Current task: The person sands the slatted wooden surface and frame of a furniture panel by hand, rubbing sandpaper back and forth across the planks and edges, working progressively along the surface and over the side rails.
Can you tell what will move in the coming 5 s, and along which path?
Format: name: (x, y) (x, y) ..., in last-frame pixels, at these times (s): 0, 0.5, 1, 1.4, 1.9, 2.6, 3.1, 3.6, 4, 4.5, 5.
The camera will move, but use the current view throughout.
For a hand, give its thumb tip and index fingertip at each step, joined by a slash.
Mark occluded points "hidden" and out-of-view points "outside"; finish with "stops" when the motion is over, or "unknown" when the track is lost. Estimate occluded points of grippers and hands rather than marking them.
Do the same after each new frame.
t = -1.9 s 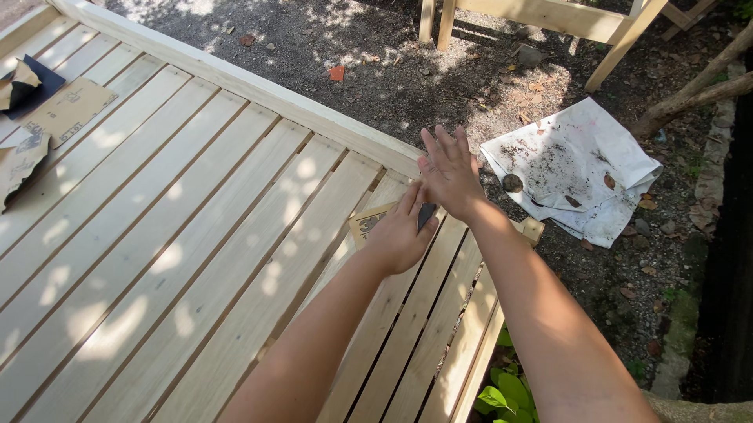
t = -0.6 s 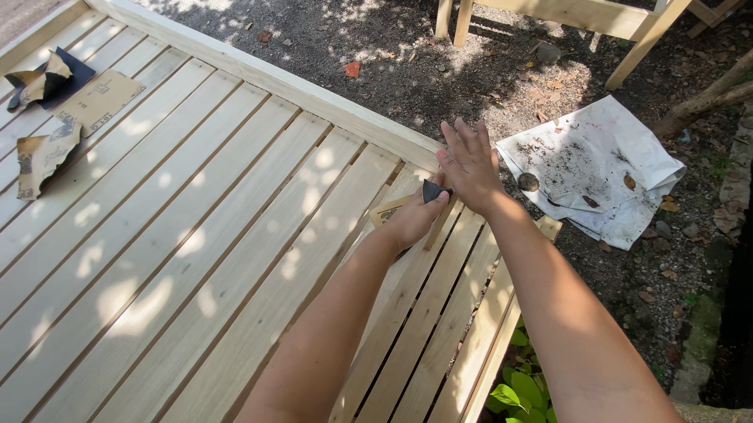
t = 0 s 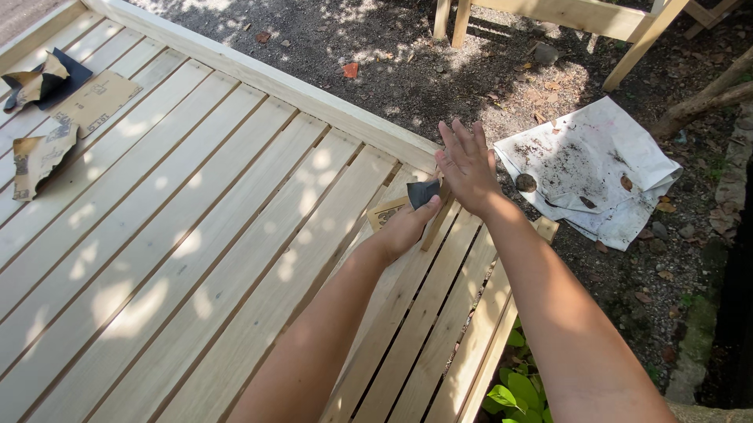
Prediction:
folded tan and black sandpaper: (402, 207) (401, 205) (403, 211) (370, 258) (395, 222) (388, 228) (384, 226) (386, 218) (401, 192) (398, 198) (382, 212)
left hand: (436, 201)/(436, 190) (445, 190)/(442, 167) (421, 207)/(421, 183) (381, 262)/(392, 237) (407, 226)/(406, 207) (402, 232)/(399, 213) (401, 226)/(397, 210) (402, 218)/(396, 200) (413, 189)/(399, 170) (409, 199)/(408, 182) (392, 211)/(397, 196)
right hand: (435, 156)/(441, 126) (436, 154)/(443, 125) (439, 155)/(446, 122) (441, 153)/(447, 121) (440, 153)/(445, 121) (438, 153)/(446, 120) (434, 154)/(442, 122) (424, 162)/(433, 130) (422, 166)/(430, 135) (417, 173)/(425, 143) (410, 172)/(419, 145)

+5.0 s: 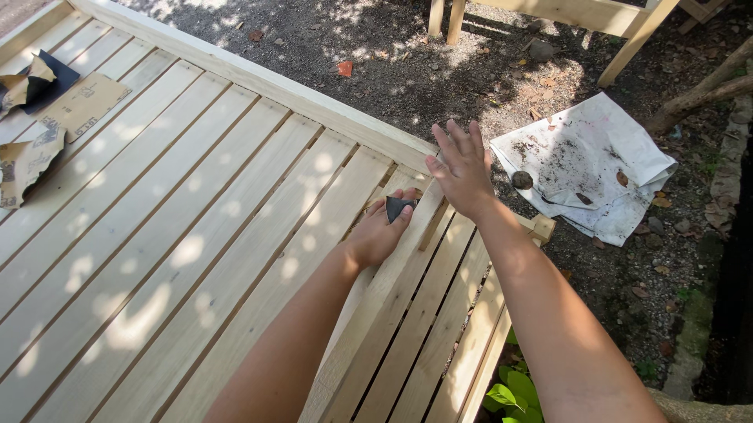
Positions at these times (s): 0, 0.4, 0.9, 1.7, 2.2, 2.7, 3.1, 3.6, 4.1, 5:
folded tan and black sandpaper: (395, 209) (385, 231) (399, 207) (366, 247) (402, 184) (378, 215) (372, 229) (389, 198) (342, 277) (365, 240)
left hand: (409, 207)/(412, 190) (396, 231)/(405, 215) (411, 209)/(409, 186) (380, 248)/(382, 221) (418, 184)/(415, 162) (400, 208)/(408, 193) (387, 225)/(399, 226) (401, 184)/(426, 198) (342, 268)/(370, 281) (382, 239)/(389, 217)
right hand: (428, 161)/(436, 129) (432, 150)/(441, 115) (435, 149)/(443, 115) (432, 143)/(442, 110) (433, 138)/(444, 104) (448, 151)/(463, 121) (443, 167)/(460, 138) (420, 183)/(435, 151) (420, 181)/(434, 155) (411, 190)/(422, 160)

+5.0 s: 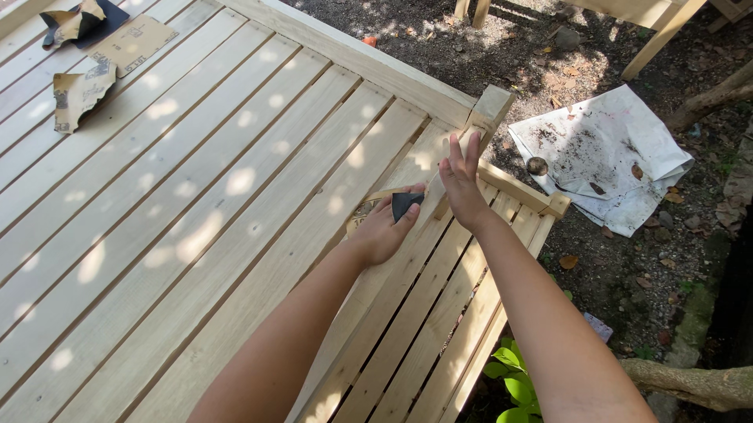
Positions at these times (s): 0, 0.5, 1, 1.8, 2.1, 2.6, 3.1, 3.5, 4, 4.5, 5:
folded tan and black sandpaper: (395, 207) (366, 255) (417, 190) (419, 186) (369, 261) (430, 164) (375, 249) (429, 168) (383, 240) (415, 194) (418, 186)
left hand: (415, 205)/(419, 187) (374, 268)/(380, 242) (430, 199)/(431, 182) (432, 197)/(433, 178) (379, 274)/(382, 242) (445, 171)/(446, 150) (387, 260)/(392, 231) (442, 177)/(444, 156) (394, 248)/(398, 222) (426, 205)/(429, 192) (433, 192)/(436, 174)
right hand: (444, 161)/(453, 134) (447, 161)/(463, 134) (443, 164)/(469, 133) (437, 160)/(470, 127) (434, 156)/(468, 123) (439, 158)/(466, 128) (439, 155)/(467, 126) (439, 159)/(464, 130) (439, 155)/(464, 127) stops

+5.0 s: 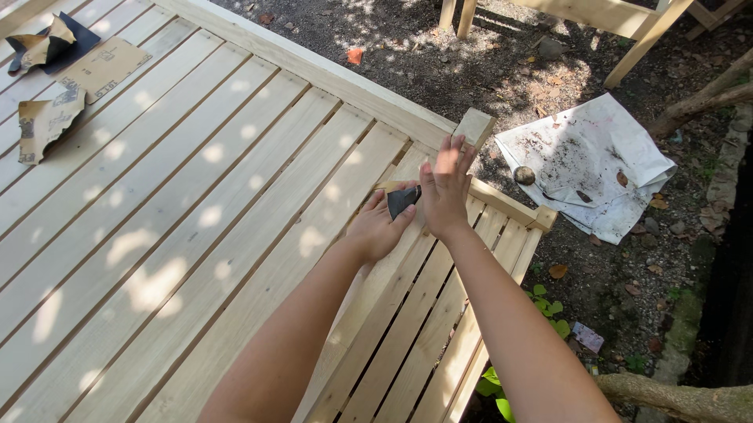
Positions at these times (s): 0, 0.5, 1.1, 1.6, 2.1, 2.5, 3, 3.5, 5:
folded tan and black sandpaper: (399, 200) (346, 269) (409, 181) (376, 230) (379, 227) (388, 215) (365, 252) (414, 174) (397, 212)
left hand: (414, 206)/(418, 187) (362, 278)/(372, 251) (422, 193)/(427, 184) (387, 238)/(391, 212) (389, 237)/(397, 219) (402, 223)/(405, 199) (376, 262)/(384, 240) (427, 182)/(433, 161) (411, 216)/(407, 190)

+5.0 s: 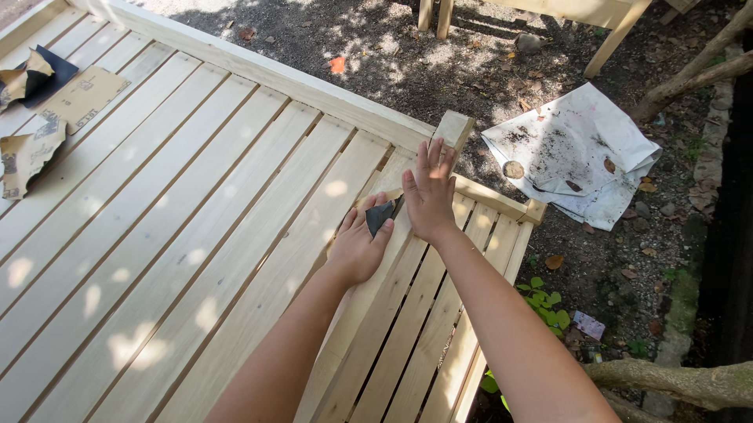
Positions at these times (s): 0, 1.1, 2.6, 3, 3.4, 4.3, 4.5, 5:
folded tan and black sandpaper: (376, 217) (397, 202) (397, 195) (329, 317) (357, 257) (318, 324) (324, 306) (394, 192)
left hand: (390, 221)/(386, 195) (435, 203)/(427, 180) (453, 199)/(448, 159) (386, 337)/(379, 286) (408, 270)/(405, 225) (358, 347)/(367, 297) (363, 327)/(369, 283) (432, 202)/(437, 167)
right hand: (406, 174)/(425, 143) (490, 175)/(512, 147) (484, 223)/(501, 191) (458, 235)/(478, 200) (467, 223)/(486, 191) (446, 242)/(468, 204) (453, 236)/(475, 200) (516, 206)/(542, 176)

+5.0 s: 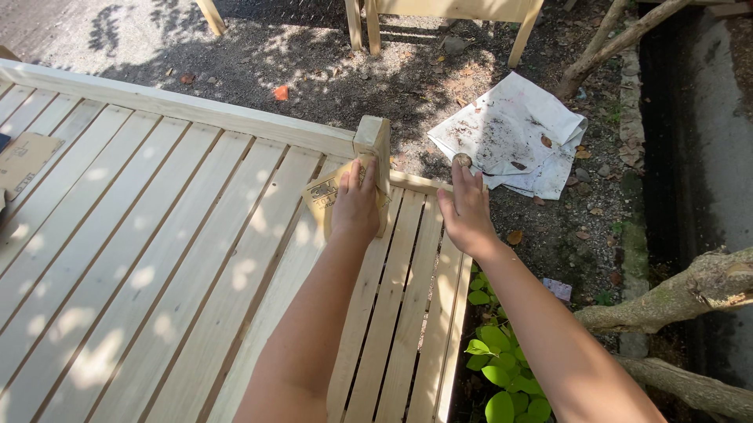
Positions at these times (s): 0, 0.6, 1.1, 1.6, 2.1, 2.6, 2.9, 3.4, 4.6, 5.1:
folded tan and black sandpaper: (335, 200) (275, 330) (325, 210) (305, 255) (274, 322) (331, 200) (317, 230) (273, 320) (283, 300) outside
left hand: (371, 203)/(370, 171) (317, 347)/(317, 299) (361, 219)/(360, 182) (361, 255)/(346, 216) (332, 322)/(316, 276) (371, 202)/(365, 163) (351, 238)/(350, 190) (316, 334)/(311, 276) (329, 301)/(316, 252) outside
right hand: (439, 191)/(457, 162) (376, 228)/(391, 192) (423, 196)/(440, 166) (397, 209)/(416, 176) (380, 211)/(397, 180) (420, 173)/(439, 145) (406, 189)/(421, 157) (373, 210)/(389, 179) (336, 217)/(352, 184) (305, 308)/(322, 265)

